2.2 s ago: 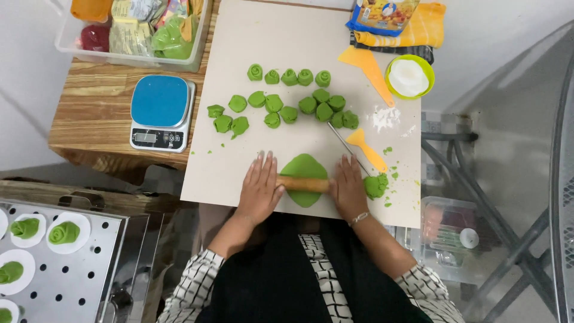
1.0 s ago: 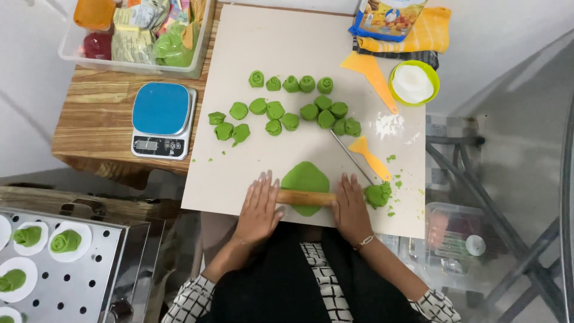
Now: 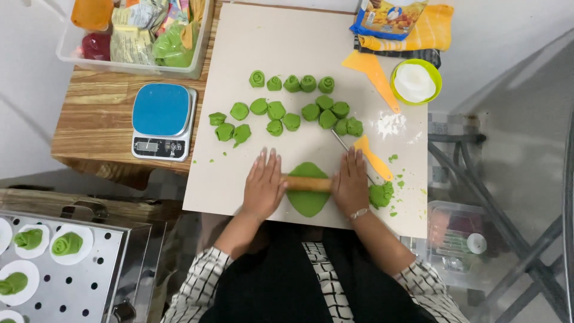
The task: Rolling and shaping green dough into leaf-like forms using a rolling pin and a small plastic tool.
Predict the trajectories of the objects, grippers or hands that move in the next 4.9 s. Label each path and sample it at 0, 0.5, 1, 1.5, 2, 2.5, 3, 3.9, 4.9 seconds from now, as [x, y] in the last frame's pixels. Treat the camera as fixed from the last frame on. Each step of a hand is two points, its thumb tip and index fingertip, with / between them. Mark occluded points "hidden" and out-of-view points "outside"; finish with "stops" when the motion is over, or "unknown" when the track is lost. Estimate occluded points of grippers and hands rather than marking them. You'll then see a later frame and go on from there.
wooden rolling pin: [307, 184] [305, 190] [305, 167] [306, 194] [305, 191] [303, 196] [302, 202] [304, 190] [302, 174]
left hand: [290, 181]/[279, 158] [288, 200]/[276, 172] [287, 149]/[277, 127] [287, 209]/[279, 181] [287, 201]/[280, 173] [284, 210]/[280, 184] [283, 228]/[280, 200] [288, 202]/[281, 174] [286, 174]/[276, 150]
right hand: [335, 172]/[343, 154] [334, 187]/[341, 167] [336, 137]/[348, 113] [334, 194]/[339, 173] [332, 188]/[340, 168] [329, 208]/[339, 182] [329, 229]/[337, 198] [331, 191]/[339, 169] [329, 156]/[338, 135]

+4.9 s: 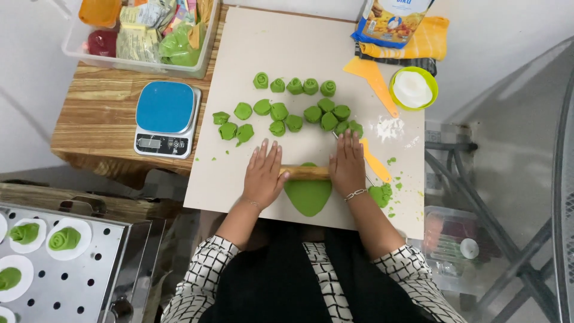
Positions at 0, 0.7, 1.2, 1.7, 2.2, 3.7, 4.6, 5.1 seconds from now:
wooden rolling pin: [305, 172] [304, 169] [303, 189] [303, 175] [302, 164] [261, 163] [255, 167] [255, 167]
left hand: [290, 172]/[280, 149] [289, 166]/[280, 145] [287, 212]/[281, 184] [291, 183]/[281, 159] [288, 158]/[277, 136] [249, 189]/[239, 173] [301, 189]/[294, 174] [299, 189]/[293, 174]
right hand: [331, 155]/[340, 136] [331, 149]/[341, 129] [329, 192]/[337, 172] [327, 162]/[336, 142] [325, 136]/[333, 114] [378, 211]/[398, 185] [397, 198]/[401, 190] [380, 205]/[386, 188]

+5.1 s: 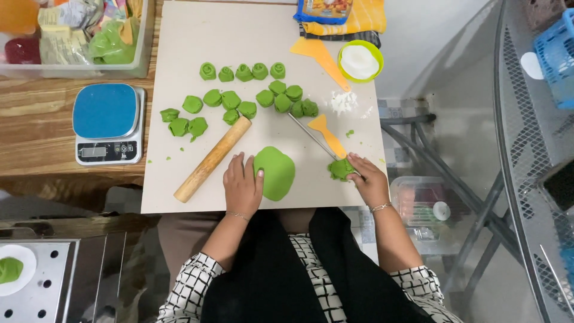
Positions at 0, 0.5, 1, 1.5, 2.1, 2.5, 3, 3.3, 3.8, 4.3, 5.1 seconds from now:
right hand: [345, 176]/[347, 157] [351, 171]/[352, 164] [358, 167]/[353, 169] [352, 169]/[351, 157] [355, 168]/[355, 158] [354, 167]/[354, 164] [366, 164]/[365, 162] [363, 164]/[363, 162] [357, 173]/[355, 162] [369, 172]/[362, 161] [368, 166]/[367, 156]

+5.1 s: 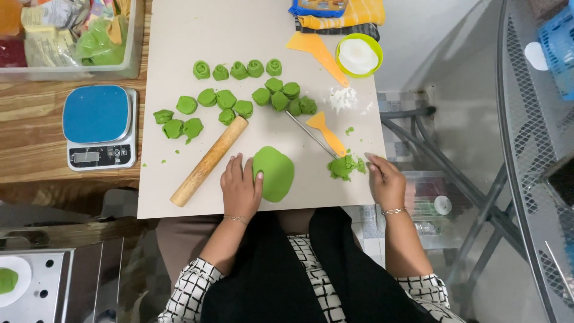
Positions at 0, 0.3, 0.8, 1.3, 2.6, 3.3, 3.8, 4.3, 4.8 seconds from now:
right hand: [369, 166]/[369, 156] [365, 171]/[366, 159] [356, 168]/[356, 167] [366, 167]/[360, 162] [346, 169]/[349, 163] [355, 170]/[350, 164] [348, 170]/[354, 160] [357, 163]/[356, 162] [367, 160]/[363, 158]

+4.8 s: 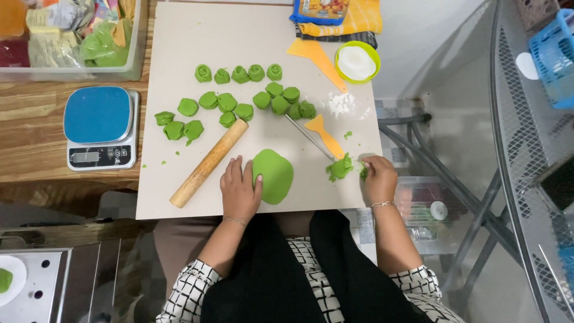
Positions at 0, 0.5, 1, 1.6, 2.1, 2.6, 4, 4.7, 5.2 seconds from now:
right hand: [365, 163]/[362, 161] [367, 159]/[363, 152] [356, 162]/[352, 164] [372, 156]/[367, 153] [370, 159]/[360, 148] [356, 163]/[354, 163] [358, 169]/[357, 166] [370, 163]/[370, 159] [370, 159]/[363, 158]

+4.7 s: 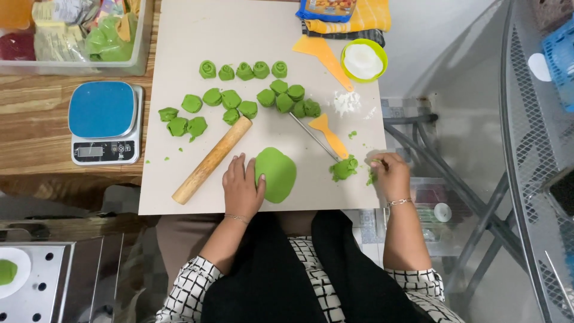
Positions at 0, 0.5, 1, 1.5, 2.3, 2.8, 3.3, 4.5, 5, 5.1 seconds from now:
small pinch of green dough: [374, 164] [371, 164] [372, 168] [370, 158] hidden hidden hidden hidden [292, 139] [294, 140]
right hand: [374, 163]/[373, 160] [374, 160]/[367, 158] [374, 161]/[370, 163] [368, 160]/[367, 151] [377, 163]/[372, 157] [370, 150]/[362, 149] [302, 139]/[292, 141] [305, 131]/[296, 133] [289, 140]/[288, 132] [287, 141]/[289, 135]

